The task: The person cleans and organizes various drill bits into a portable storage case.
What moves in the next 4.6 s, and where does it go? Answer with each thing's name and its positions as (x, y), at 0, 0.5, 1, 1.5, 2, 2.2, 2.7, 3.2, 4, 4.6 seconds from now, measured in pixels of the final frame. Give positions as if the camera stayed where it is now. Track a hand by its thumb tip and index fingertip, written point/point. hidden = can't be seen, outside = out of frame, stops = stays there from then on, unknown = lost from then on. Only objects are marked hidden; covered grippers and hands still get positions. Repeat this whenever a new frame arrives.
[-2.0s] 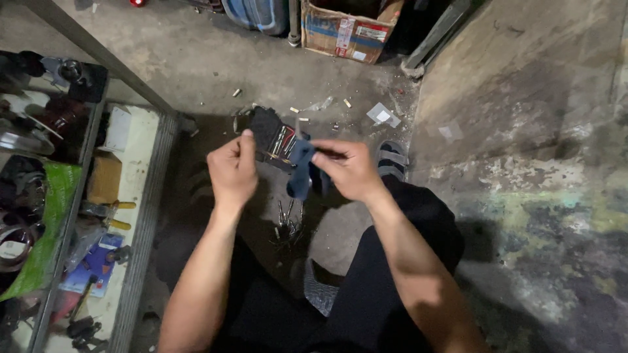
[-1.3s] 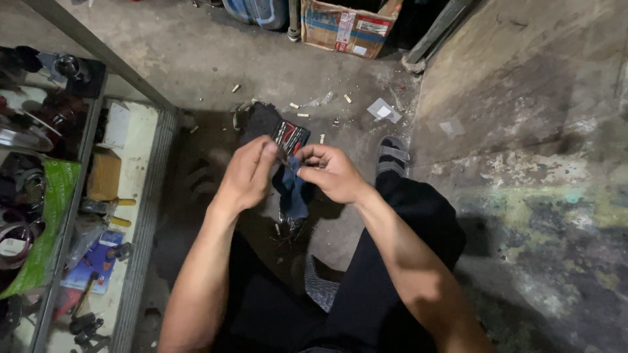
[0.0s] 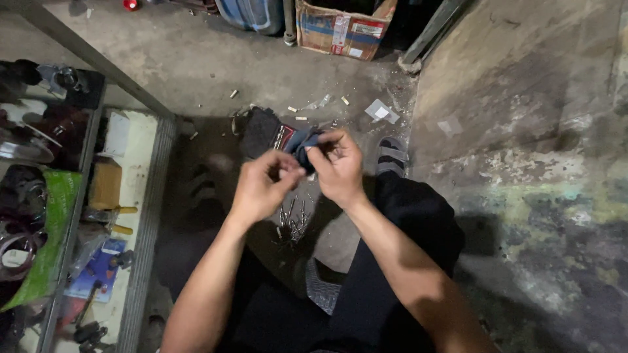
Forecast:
dark blue cloth: (302, 148) (302, 161) (299, 144) (307, 165) (312, 140) (301, 152) (290, 178) (291, 184) (284, 187) (292, 171)
gold twist drill bit: (303, 148) (304, 144) (306, 143) (312, 141) (292, 143) (278, 147) (273, 151) (280, 157) (275, 157) (242, 139)
left hand: (301, 172)/(294, 167) (293, 165)/(288, 157) (294, 160)/(290, 153) (295, 164)/(294, 162) (268, 152)/(268, 150) (253, 142)/(258, 140) (266, 146)/(265, 140) (274, 152)/(277, 145) (268, 147)/(272, 143) (246, 137)/(256, 141)
right hand: (311, 149)/(319, 141) (309, 148)/(319, 140) (311, 150)/(321, 140) (320, 143)/(327, 135) (323, 140)/(328, 127) (316, 148)/(319, 133) (314, 174)/(299, 167) (291, 167)/(287, 169) (293, 165)/(277, 174) (298, 163)/(289, 169)

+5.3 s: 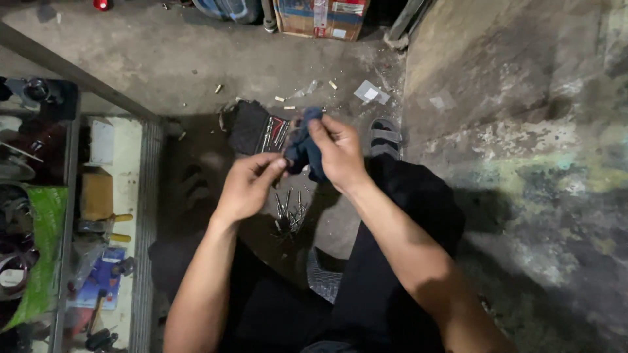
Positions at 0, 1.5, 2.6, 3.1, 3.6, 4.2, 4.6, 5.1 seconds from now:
dark blue cloth: (305, 147) (305, 187) (303, 167) (308, 175) (314, 161) (313, 170) (314, 168) (319, 145)
gold twist drill bit: (291, 145) (285, 149) (279, 163) (265, 142) (281, 141) stops
left hand: (282, 163)/(289, 164) (278, 165)/(281, 160) (264, 167)/(249, 189) (249, 150)/(250, 175) (268, 156)/(268, 170) (272, 158)/(267, 164) (274, 156)/(271, 160) (271, 156)/(269, 149)
right hand: (312, 122)/(301, 115) (292, 157)/(287, 158) (295, 151)/(292, 143) (302, 150)/(303, 141) (300, 139)/(309, 136) (306, 122)/(311, 127) (307, 122)/(314, 125) (297, 135)/(308, 136)

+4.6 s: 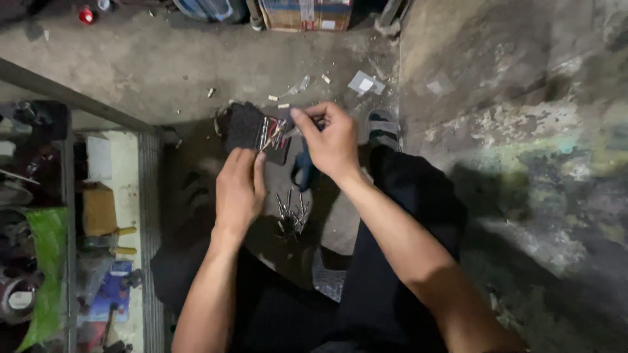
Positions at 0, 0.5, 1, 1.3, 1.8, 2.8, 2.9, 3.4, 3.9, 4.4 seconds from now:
dark blue cloth: (303, 165) (307, 141) (293, 157) (309, 167) (292, 155) (294, 169) (299, 164) (301, 162) (290, 158) (291, 167)
gold twist drill bit: (272, 137) (269, 141) (273, 140) (272, 140) (275, 134) (265, 129) (267, 129) (270, 129) (267, 123) (274, 121)
left hand: (261, 156)/(259, 160) (258, 156)/(256, 149) (261, 158)/(259, 149) (263, 156)/(261, 146) (260, 156)/(259, 141) (253, 156)/(251, 137) (255, 154)/(249, 138) (249, 156)/(252, 138) (254, 143)/(247, 131) (256, 138)/(271, 153)
right hand: (293, 118)/(300, 121) (283, 133)/(295, 133) (276, 147)/(285, 143) (290, 121)/(302, 123) (273, 145)/(285, 143) (296, 109)/(303, 114) (306, 101)/(313, 107) (308, 110)/(314, 119) (290, 122)/(297, 125) (280, 135)/(288, 134)

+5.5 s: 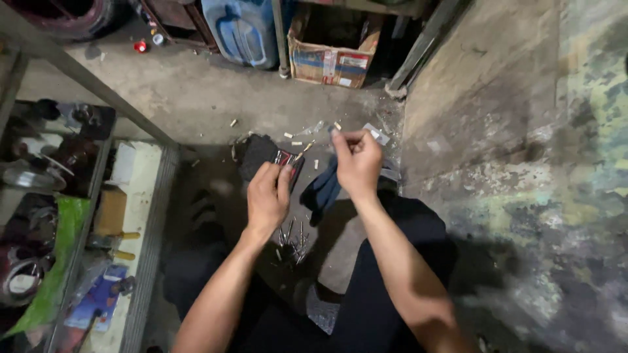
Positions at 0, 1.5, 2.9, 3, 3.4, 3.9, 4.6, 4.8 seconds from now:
dark blue cloth: (322, 188) (322, 184) (317, 186) (312, 189) (297, 182) (309, 182) (308, 185) (307, 193)
gold twist drill bit: (300, 155) (302, 160) (292, 159) (289, 161) (292, 159) (296, 164) (290, 160) (287, 161)
left hand: (288, 168)/(285, 177) (286, 170)/(285, 185) (281, 173)/(278, 167) (279, 174)/(277, 167) (276, 179)/(284, 166) (280, 186)/(292, 169) (281, 171)/(276, 164) (282, 173)/(278, 165)
right hand: (331, 137)/(337, 143) (327, 136)/(336, 138) (317, 139)/(322, 146) (308, 150)/(312, 153) (299, 154)/(304, 157) (315, 141)/(318, 147) (314, 141)/(317, 149) (305, 147)/(310, 152)

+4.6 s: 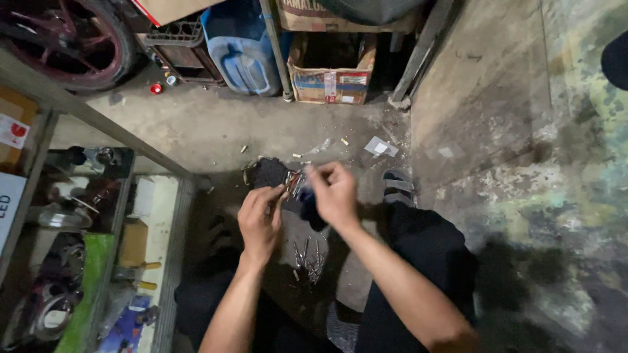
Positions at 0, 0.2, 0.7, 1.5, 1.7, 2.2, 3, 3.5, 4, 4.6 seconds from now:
dark blue cloth: (311, 208) (311, 216) (312, 202) (306, 204) (310, 215) (315, 197) (311, 215) (312, 211) (309, 201) (316, 221)
left hand: (284, 195)/(279, 189) (284, 197)/(280, 189) (279, 188)/(272, 184) (282, 193)/(281, 186) (279, 193)/(278, 187) (273, 190)/(276, 187) (281, 197)/(286, 201) (284, 201)/(288, 206) (282, 202)/(290, 206) (278, 202)/(284, 216)
right hand: (314, 165)/(318, 172) (306, 172)/(312, 176) (313, 172)/(317, 178) (299, 183)/(305, 184) (316, 170)/(322, 175) (294, 185)/(302, 187) (310, 171)/(315, 176) (316, 176)/(326, 179) (288, 199)/(298, 197) (317, 169)/(324, 175)

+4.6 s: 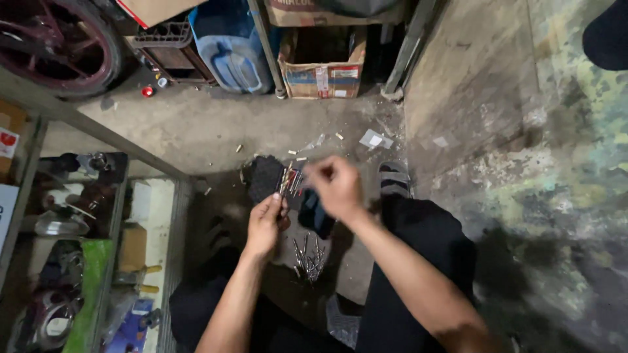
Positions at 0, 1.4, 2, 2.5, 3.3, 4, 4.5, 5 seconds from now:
gold twist drill bit: (286, 181) (295, 184) (298, 185) stops
left hand: (276, 197)/(284, 210) (288, 202)/(294, 214) (291, 205)/(292, 210) (295, 205)/(292, 210) (290, 200)/(287, 205) (290, 201)/(283, 202) (289, 201)/(282, 200) (285, 209)/(290, 199)
right hand: (313, 161)/(320, 166) (321, 157)/(327, 161) (298, 194)/(307, 191) (310, 173)/(319, 173) (316, 168)/(326, 172) (312, 174)/(318, 176) (321, 165)/(327, 169) (304, 184)/(312, 187)

